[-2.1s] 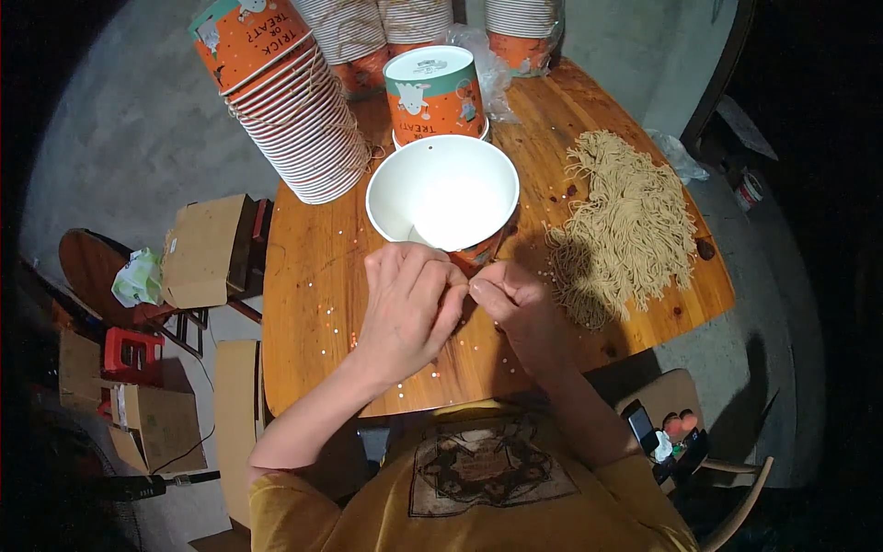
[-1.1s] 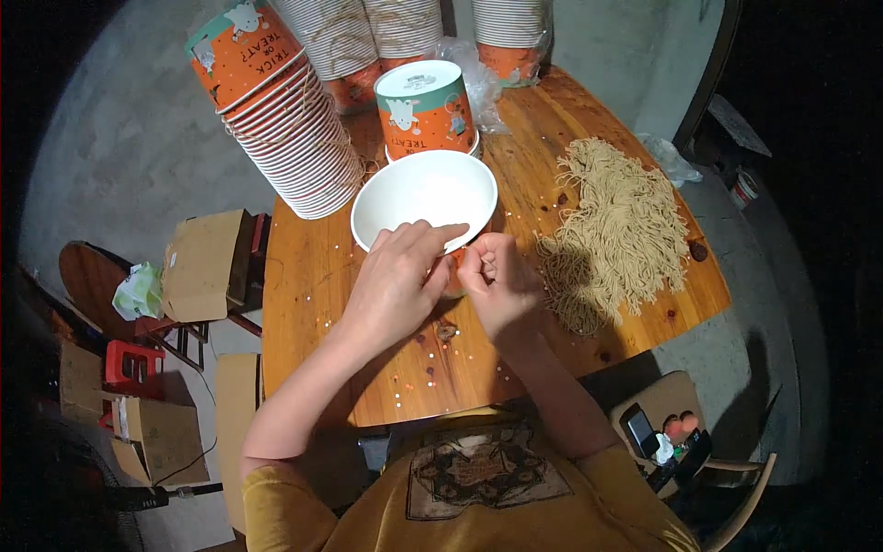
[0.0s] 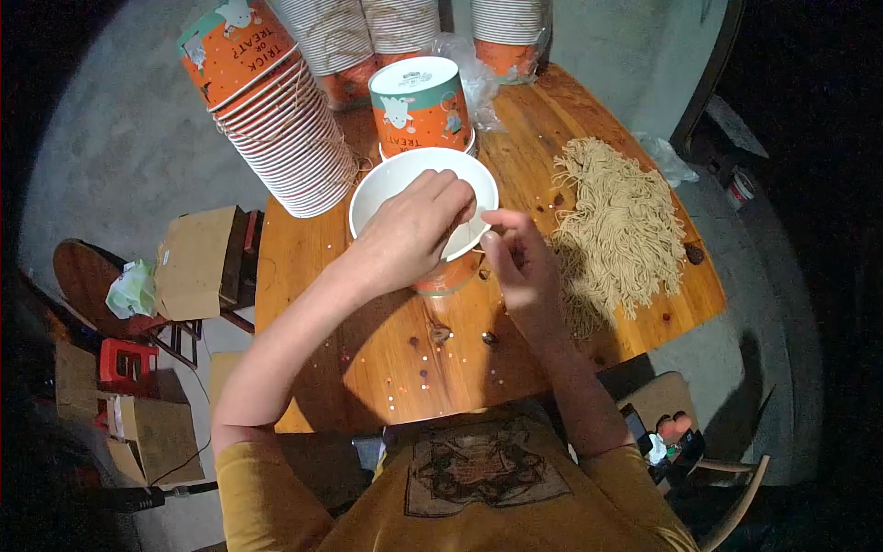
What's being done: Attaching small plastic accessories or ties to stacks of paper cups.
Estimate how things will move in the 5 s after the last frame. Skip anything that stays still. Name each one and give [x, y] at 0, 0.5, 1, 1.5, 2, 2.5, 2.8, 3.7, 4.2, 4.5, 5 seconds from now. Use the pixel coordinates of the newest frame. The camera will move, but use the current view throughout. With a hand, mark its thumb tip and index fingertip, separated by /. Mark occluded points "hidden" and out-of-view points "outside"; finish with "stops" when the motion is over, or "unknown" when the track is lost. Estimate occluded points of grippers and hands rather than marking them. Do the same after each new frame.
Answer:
piece of tan twine: [479, 221] [470, 216] [483, 233] [481, 217] [492, 228] [502, 222] [501, 237] [492, 224] [488, 234] [489, 234] [482, 237]
left hand: [457, 223]/[459, 212] [470, 246]/[476, 216] [476, 219]/[476, 218] [488, 229]/[489, 226] [494, 232]/[497, 230] [493, 226]/[497, 226] [494, 226]/[496, 226] [487, 234]/[489, 221] [481, 246]/[482, 217] [479, 251]/[488, 216] [473, 243]/[466, 233]
right hand: [490, 238]/[495, 227] [478, 225]/[466, 235] [507, 250]/[515, 250] [482, 201]/[486, 205] [487, 201]/[486, 203] [505, 237]/[506, 240] [494, 251]/[506, 255] [496, 243]/[509, 252] [503, 231]/[503, 233] [496, 239]/[505, 237] [494, 241]/[504, 239]

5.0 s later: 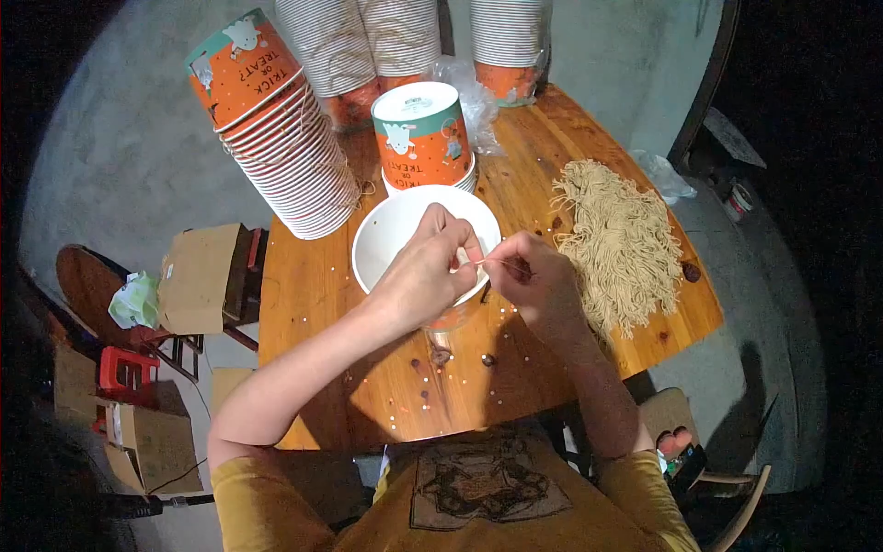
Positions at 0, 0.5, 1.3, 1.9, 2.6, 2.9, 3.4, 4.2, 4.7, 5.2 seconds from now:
piece of tan twine: [481, 262] [486, 262] [492, 261] [491, 259] [492, 260] [493, 257] [491, 261] [497, 261] stops
left hand: [473, 268]/[466, 258] [476, 269]/[473, 258] [482, 269]/[478, 258] [487, 265]/[483, 252] [484, 262]/[488, 267] stops
right hand: [493, 266]/[503, 264] [493, 267]/[502, 266] [497, 270]/[507, 265] [497, 266]/[506, 264] [502, 262]/[508, 259] [503, 265]/[508, 250] [499, 267]/[503, 257] [509, 265]/[513, 264] [521, 259]/[519, 263] [503, 272]/[510, 266]

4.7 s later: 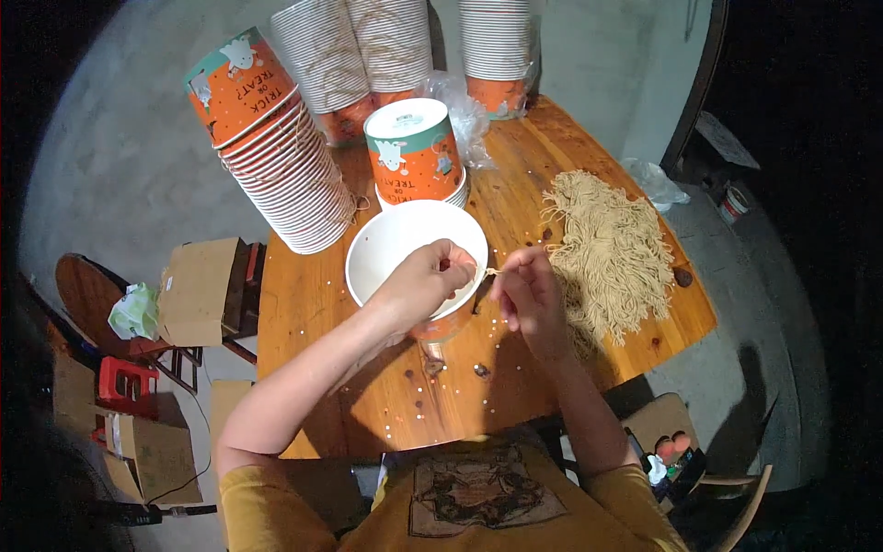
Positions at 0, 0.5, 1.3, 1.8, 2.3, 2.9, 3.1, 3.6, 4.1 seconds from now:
orange Halloween paper bucket: [417, 266] [417, 266] [425, 259] [437, 254] [436, 247] [443, 245] [442, 245] [404, 245] [398, 239]
piece of tan twine: [490, 272] [486, 273] [480, 269] [425, 259] [434, 245] [438, 249] [439, 239] [468, 214] [444, 226]
left hand: [471, 270]/[471, 273] [474, 273]/[472, 276] [454, 315]/[435, 307] [437, 271]/[420, 278] [430, 298]/[424, 277] [411, 297]/[417, 283] [410, 294]/[415, 284] [348, 247]/[353, 233] [441, 278]/[435, 248]
right hand: [508, 271]/[506, 274] [491, 284]/[497, 277] [495, 255]/[492, 249] [436, 257]/[439, 254] [451, 221]/[454, 224] [450, 228]/[458, 228] [449, 222]/[456, 224] [627, 218]/[612, 188] [526, 253]/[509, 257]

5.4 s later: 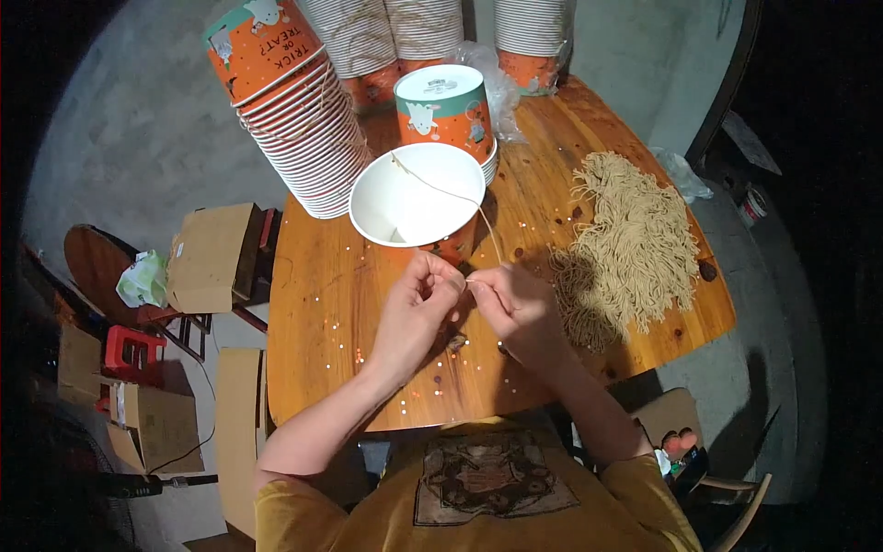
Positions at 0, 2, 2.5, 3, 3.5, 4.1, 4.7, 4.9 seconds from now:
orange Halloween paper bucket: [418, 204] [410, 214] [434, 225] stops
piece of tan twine: [469, 201] [463, 192] [471, 202] [456, 211] [460, 216] [475, 203] [495, 230] [490, 232]
left hand: [457, 276]/[453, 280] [449, 225]/[442, 227] [454, 211]/[458, 210] [464, 227]/[466, 223] [472, 233]/[475, 231] [479, 232]/[481, 233] [490, 231]/[492, 225] [488, 233]/[489, 223]
right hand: [473, 290]/[477, 280] [458, 254]/[466, 257] [477, 267]/[485, 268] [469, 211]/[468, 209] [471, 208]/[469, 208] [493, 241]/[507, 218] [487, 248]/[497, 248] [484, 250]/[495, 249]

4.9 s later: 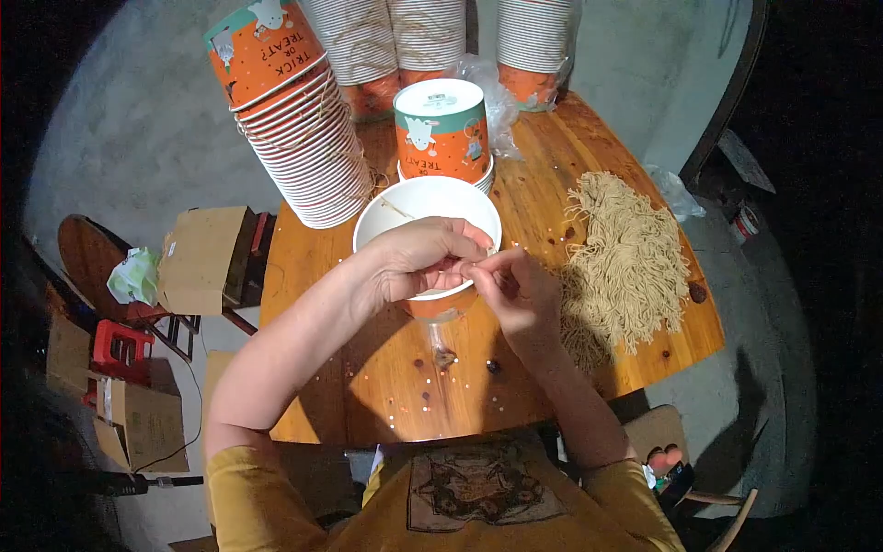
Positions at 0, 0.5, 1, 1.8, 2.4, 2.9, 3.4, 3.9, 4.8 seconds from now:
left hand: [482, 253]/[484, 243] [476, 254]/[476, 242] [476, 256]/[476, 240] [475, 251]/[482, 236] [477, 256]/[472, 255] [474, 254]/[473, 251] [468, 252]/[467, 256] [472, 254]/[473, 257] [484, 250]/[473, 224]
right hand: [477, 271]/[488, 270] [491, 279]/[487, 263] [499, 254]/[495, 253] [492, 260]/[501, 267] [492, 265]/[502, 263] [493, 265]/[503, 264] [489, 266]/[500, 263] [490, 265]/[501, 261] [499, 262]/[504, 249]

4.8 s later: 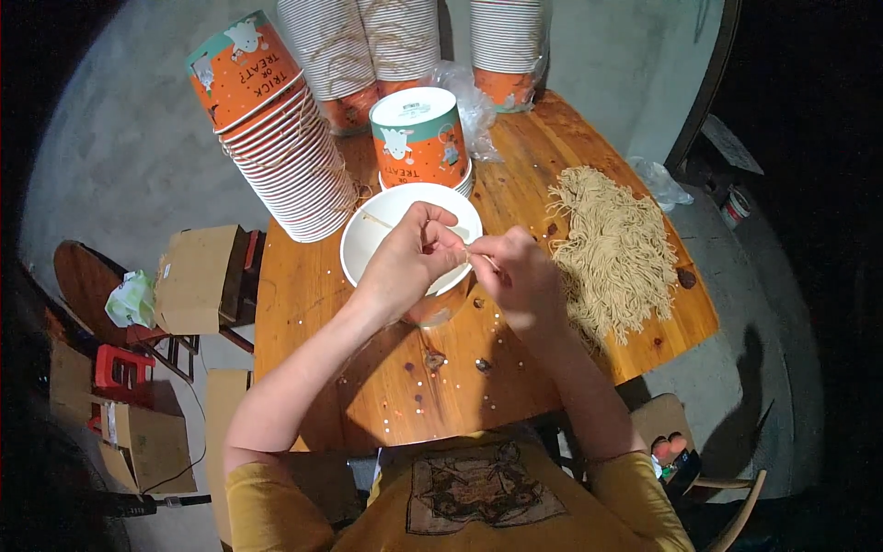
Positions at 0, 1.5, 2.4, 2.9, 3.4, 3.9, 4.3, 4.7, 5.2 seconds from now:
orange Halloween paper bucket: [413, 250] [413, 250] [413, 250] [412, 250] [397, 252] [405, 252] [372, 314] [384, 245] outside
piece of tan twine: [464, 248] [477, 256] [472, 251] [442, 232] [401, 228] [425, 235] [438, 221] hidden hidden
left hand: [463, 251]/[451, 227] [464, 263]/[462, 238] [457, 246]/[447, 232] [431, 307]/[420, 298] [420, 263]/[411, 274] [423, 311]/[413, 302] [328, 256]/[329, 231] [296, 218]/[318, 203] unknown
right hand: [478, 262]/[481, 248] [495, 249]/[492, 253] [498, 271]/[500, 266] [485, 237]/[485, 230] [433, 244]/[433, 242] [438, 225]/[446, 226] [488, 228]/[481, 222] [419, 329]/[459, 232] outside

